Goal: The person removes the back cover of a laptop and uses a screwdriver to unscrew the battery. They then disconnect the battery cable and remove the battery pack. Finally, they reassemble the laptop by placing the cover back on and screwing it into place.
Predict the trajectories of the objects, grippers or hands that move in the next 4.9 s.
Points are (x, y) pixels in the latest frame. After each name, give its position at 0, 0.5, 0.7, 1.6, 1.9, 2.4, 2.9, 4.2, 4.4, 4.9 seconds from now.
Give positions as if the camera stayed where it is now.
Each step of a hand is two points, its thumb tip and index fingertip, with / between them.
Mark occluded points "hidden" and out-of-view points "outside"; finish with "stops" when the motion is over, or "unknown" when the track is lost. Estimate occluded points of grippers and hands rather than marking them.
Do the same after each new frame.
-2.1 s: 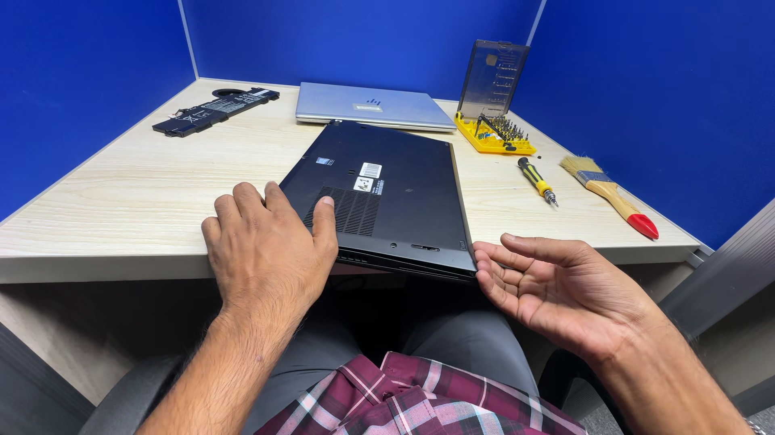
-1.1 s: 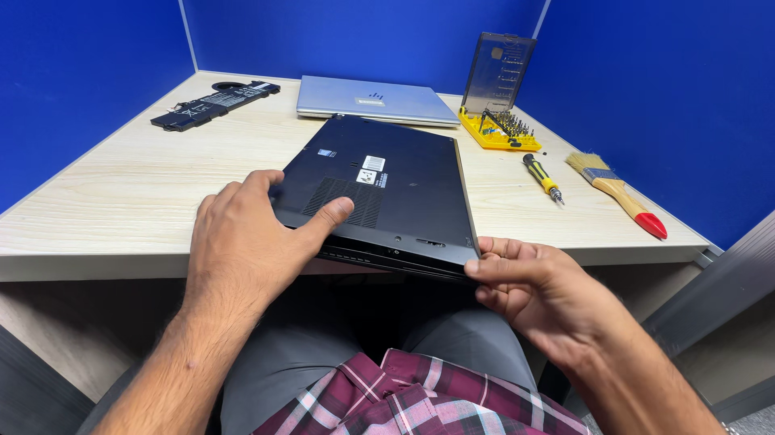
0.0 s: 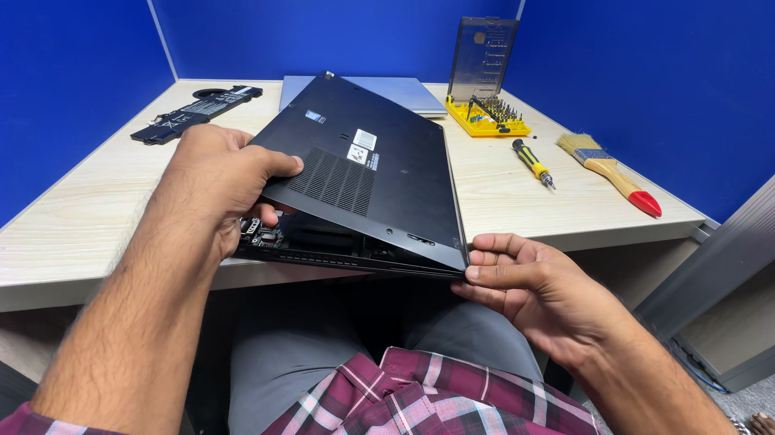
black laptop: (345, 244) (351, 247) (354, 247) (367, 242) (365, 240) (372, 204) (375, 195) (279, 162) (298, 165) (326, 162)
black laptop back cover: (367, 167) (360, 175) (364, 176) (366, 176) (367, 179) (374, 182) (374, 183) (278, 156) (297, 159) (326, 156)
left hand: (292, 163)/(284, 173) (290, 185)/(281, 197) (297, 191)/(285, 205) (303, 189)/(289, 202) (308, 192)/(287, 208) (313, 203)/(269, 215) (316, 211)/(274, 197) (411, 244)/(389, 221) (430, 242)/(398, 213) (227, 173)/(247, 160)
right hand: (474, 271)/(469, 244) (482, 254)/(468, 246) (467, 244)/(465, 258) (432, 125)/(452, 135) (431, 125)/(446, 134) (438, 122)/(454, 131) (438, 125)/(455, 135) (409, 249)/(391, 199) (433, 268)/(406, 199) (457, 249)/(407, 193)

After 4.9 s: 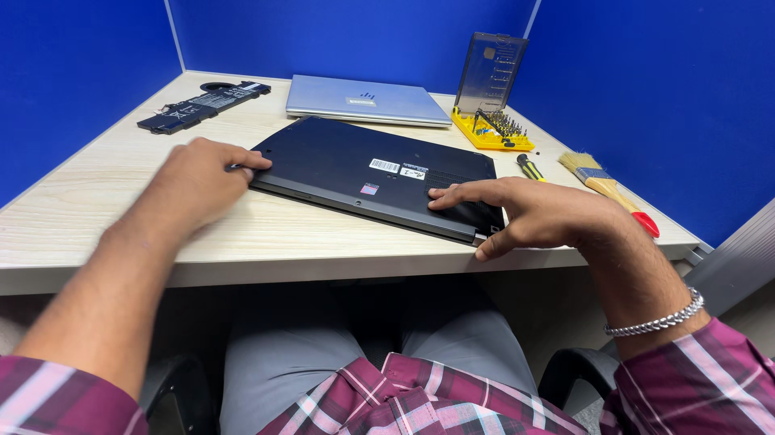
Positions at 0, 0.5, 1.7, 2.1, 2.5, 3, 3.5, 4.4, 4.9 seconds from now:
black laptop: (373, 176) (356, 183) (373, 186) (374, 189) (371, 199) (379, 198) stops
black laptop back cover: (373, 170) (355, 177) (373, 180) (374, 184) (371, 194) (379, 195) stops
yellow and black screwdriver: (530, 169) (530, 169) (530, 169) (530, 169) (545, 184) (535, 139) (547, 90) (538, 107) (536, 103)
left hand: (247, 176)/(266, 162) (216, 257)/(259, 218) (329, 172)/(306, 138) (314, 181)/(295, 156) (322, 178)/(283, 160) (396, 195)/(378, 171) (424, 195)/(399, 172) (424, 188)/(399, 165) (423, 189)/(396, 164)
right hand: (478, 261)/(428, 203) (428, 216)/(430, 187) (405, 159)/(414, 141) (403, 165)/(421, 146) (502, 164)/(530, 157) (530, 128)/(531, 140) (537, 75)/(534, 100) (521, 103)/(529, 122) (531, 89)/(533, 110)

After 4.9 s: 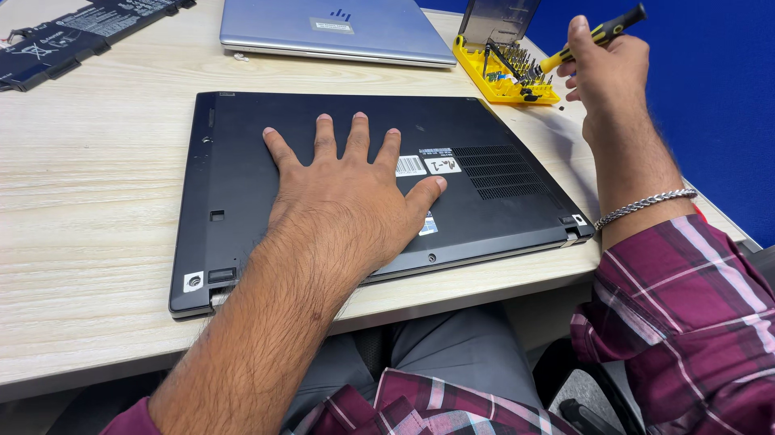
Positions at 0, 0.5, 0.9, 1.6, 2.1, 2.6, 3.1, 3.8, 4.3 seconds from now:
yellow and black screwdriver: (581, 45) (590, 49) (535, 88) (606, 122) (664, 107) (641, 111) (629, 128) (625, 129) (603, 128)
yellow screwdriver bit case with clear lid: (504, 58) (504, 58) (497, 61) (528, 109) (541, 109) stops
left hand: (432, 182)/(391, 134) (434, 183)/(394, 137) (433, 183)/(391, 136) (425, 190)/(387, 140) (422, 196)/(365, 173) (442, 173)/(406, 133) stops
right hand: (575, 22)/(569, 53) (578, 19)/(574, 46) (520, 112)/(519, 105) (577, 134)/(578, 149) (682, 108)/(659, 116) (665, 127)/(647, 132) (648, 125)/(631, 138) (645, 139)/(633, 155) (619, 115)/(610, 134)

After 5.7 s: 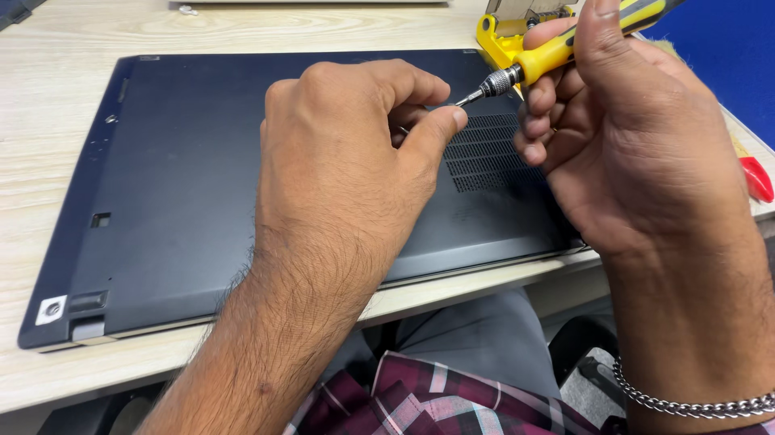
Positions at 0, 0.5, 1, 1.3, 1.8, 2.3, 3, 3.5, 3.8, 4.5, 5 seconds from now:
yellow and black screwdriver: (563, 48) (529, 31) (501, 33) (492, 17) (477, 4) (474, 23) (502, 48) (500, 53) (449, 71) (448, 141) (423, 146)
left hand: (454, 109)/(439, 92) (363, 70)/(376, 51) (291, 77)/(335, 63) (270, 75)/(309, 50) (251, 75)/(290, 57) (296, 88)/(313, 55) (338, 110)/(339, 90) (320, 110)/(327, 94) (360, 200)/(373, 138) (367, 238)/(392, 215) (373, 235)/(393, 207)
right hand: outside/(538, 51) (580, 25)/(497, 37) (549, 34)/(467, 44) (527, 16)/(438, 26) outside (462, 3)/(418, 10) (486, 28)/(455, 27) (488, 60)/outside (410, 131)/outside unknown

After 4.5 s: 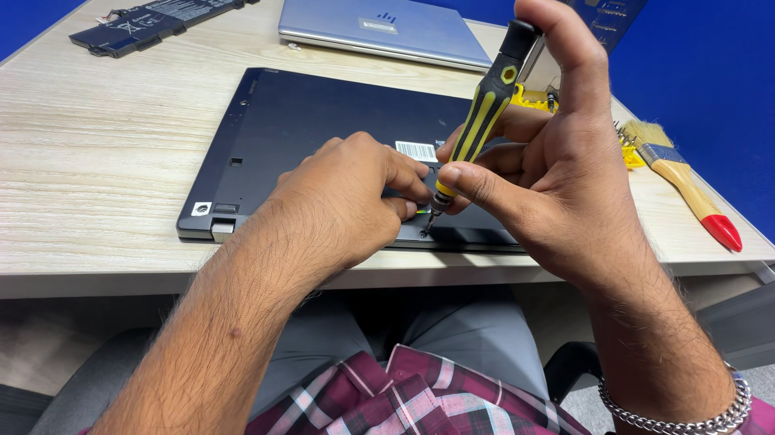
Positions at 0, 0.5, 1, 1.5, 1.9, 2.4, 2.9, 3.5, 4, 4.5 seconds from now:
yellow and black screwdriver: (482, 118) (470, 120) (467, 118) (441, 135) (451, 138) (445, 141) (434, 144) (440, 149) (439, 142) (436, 150)
left hand: (409, 212)/(425, 203) (415, 207)/(427, 194) (456, 195)/(445, 169) (459, 213)/(425, 187) (449, 199)/(454, 159) (448, 196)/(439, 151) (447, 181)/(440, 150) (447, 180)/(448, 136) (444, 186)/(427, 148) (446, 182)/(441, 147)
right hand: (440, 168)/(534, 0) (454, 151)/(514, 11) (454, 97)/(497, 18) (429, 95)/(467, 50) (433, 92)/(480, 28) (419, 78)/(485, 38) (413, 89)/(467, 61) (412, 87)/(492, 50) (418, 83)/(491, 63) (414, 102)/(472, 52)

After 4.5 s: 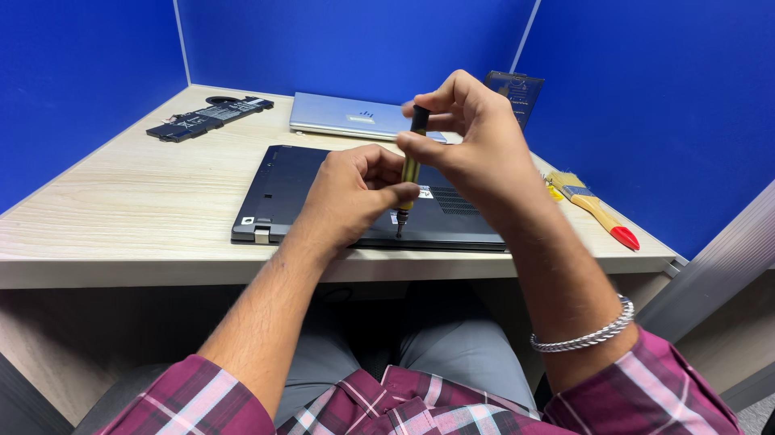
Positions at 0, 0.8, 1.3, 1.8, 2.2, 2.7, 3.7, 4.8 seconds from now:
yellow and black screwdriver: (411, 167) (411, 170) (409, 167) (411, 165) (470, 158) (619, 191) (622, 190) (600, 191)
left hand: (419, 189)/(414, 173) (423, 198)/(405, 184) (408, 187)/(419, 175) (412, 182)/(425, 171) (460, 191)/(462, 171) (537, 234)/(508, 223) (547, 228)/(510, 207) (540, 203)/(516, 189)
right hand: (395, 136)/(420, 111) (399, 143)/(423, 115) (401, 141)/(423, 115) (404, 137)/(427, 95) (463, 159)/(461, 162) (621, 177)/(621, 188) (617, 179)/(617, 189) (620, 176)/(606, 195)

